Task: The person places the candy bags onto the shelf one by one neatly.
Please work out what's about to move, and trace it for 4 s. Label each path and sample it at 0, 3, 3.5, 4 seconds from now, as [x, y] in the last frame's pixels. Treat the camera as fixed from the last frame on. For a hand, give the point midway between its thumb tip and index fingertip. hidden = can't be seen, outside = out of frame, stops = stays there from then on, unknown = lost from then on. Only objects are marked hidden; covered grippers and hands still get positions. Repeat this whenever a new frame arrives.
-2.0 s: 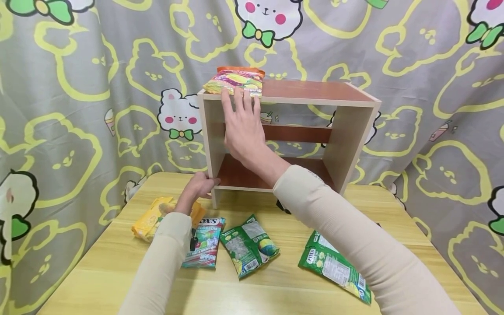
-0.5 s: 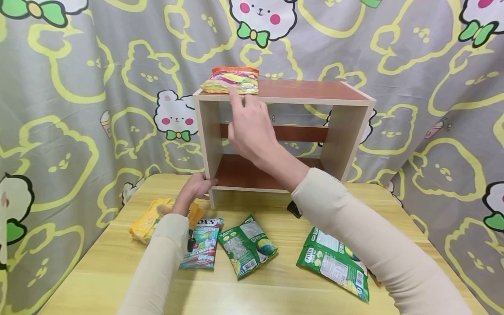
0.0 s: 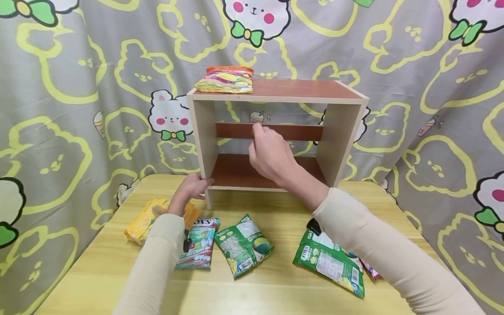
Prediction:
purple Fox's berries candy bag: [371, 270] hidden [374, 241] [382, 223]

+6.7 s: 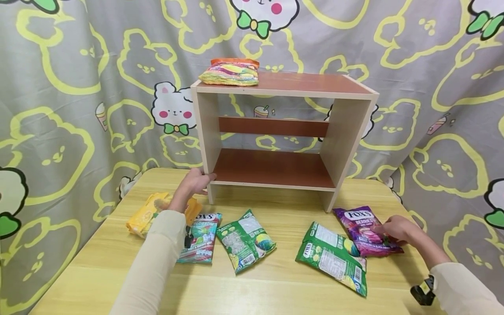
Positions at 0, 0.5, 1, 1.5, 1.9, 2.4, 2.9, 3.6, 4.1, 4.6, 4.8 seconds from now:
purple Fox's berries candy bag: hidden hidden hidden [366, 226] [365, 219] [361, 222] [347, 223] [335, 195] [324, 158] [323, 101] hidden

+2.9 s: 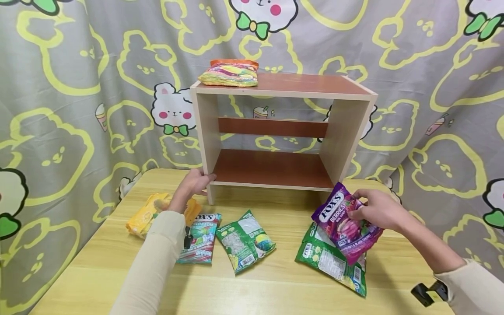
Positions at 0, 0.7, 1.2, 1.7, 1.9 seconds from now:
purple Fox's berries candy bag: [346, 223] [334, 195] [323, 158] [322, 102] hidden
right hand: [352, 210] [335, 176] [323, 135] [323, 73] unknown

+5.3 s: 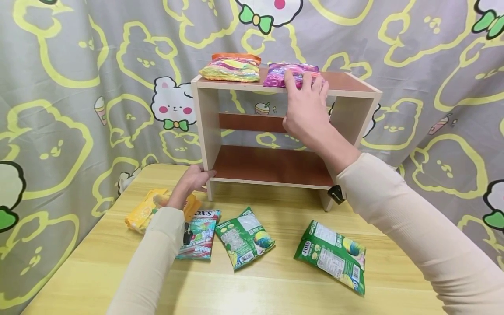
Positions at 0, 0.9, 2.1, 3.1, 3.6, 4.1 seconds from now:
right hand: [290, 91] [283, 91] [283, 93] [290, 84] [300, 118] [312, 188]

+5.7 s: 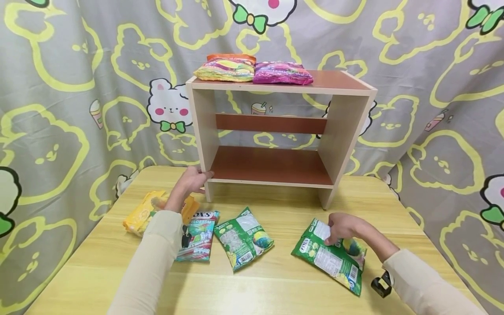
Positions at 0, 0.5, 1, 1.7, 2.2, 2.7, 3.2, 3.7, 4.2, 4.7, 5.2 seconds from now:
green Fox's candy bag: [331, 255] [332, 250] [344, 233] [328, 227] [317, 238] [320, 238] [320, 238] [320, 237] [321, 237] [322, 229] [324, 219]
right hand: [330, 238] [331, 230] [340, 217] [323, 216] [304, 231] [312, 226] [329, 229] [329, 233] [328, 232] [326, 224] [330, 214]

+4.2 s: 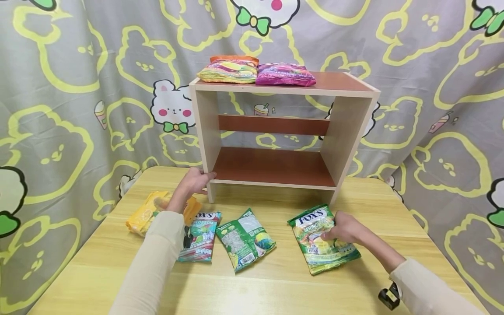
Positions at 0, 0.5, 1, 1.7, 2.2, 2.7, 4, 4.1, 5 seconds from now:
green Fox's candy bag: [324, 239] [324, 230] [327, 221] [337, 191] [357, 147] hidden [347, 76] [344, 77] [337, 76]
right hand: [330, 234] [329, 226] [332, 216] [343, 178] [367, 128] unknown

